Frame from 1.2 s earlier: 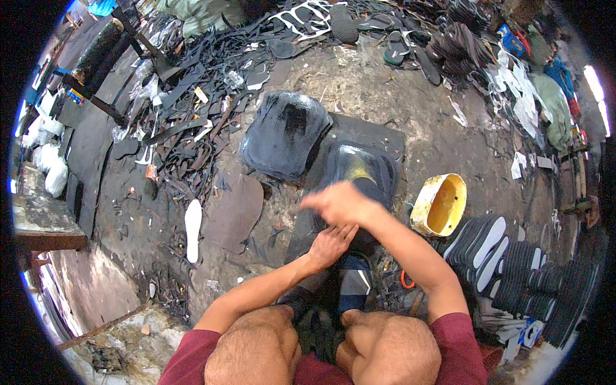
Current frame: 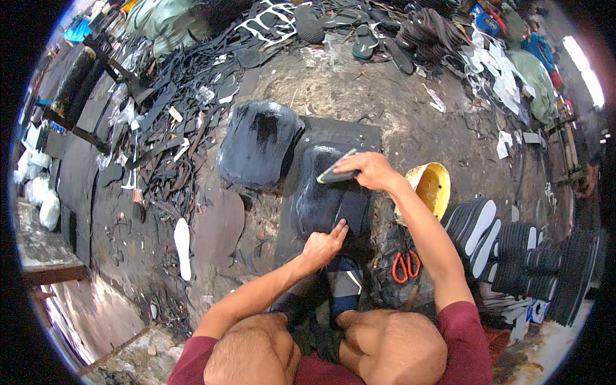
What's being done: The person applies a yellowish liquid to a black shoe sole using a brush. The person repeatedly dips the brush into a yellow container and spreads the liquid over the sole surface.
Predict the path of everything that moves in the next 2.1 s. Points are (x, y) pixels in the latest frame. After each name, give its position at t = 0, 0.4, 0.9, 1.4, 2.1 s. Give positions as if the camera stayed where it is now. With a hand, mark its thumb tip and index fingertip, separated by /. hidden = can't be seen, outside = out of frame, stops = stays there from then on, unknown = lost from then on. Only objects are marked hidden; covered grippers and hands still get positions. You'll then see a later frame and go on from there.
flat dark glue brush: (336, 172) (350, 161) (350, 172) (331, 200) (343, 239)
black rubber sole sheet: (330, 193) (330, 193) (330, 193) (330, 193) (281, 128)
left hand: (334, 243)/(344, 226) (332, 243)/(342, 226) (333, 233)/(341, 214) (293, 212)/(285, 202) (259, 157)/(245, 146)
right hand: (359, 167)/(339, 161) (367, 164)/(352, 161) (366, 184)/(362, 168) (346, 206)/(337, 197) (364, 253)/(349, 236)

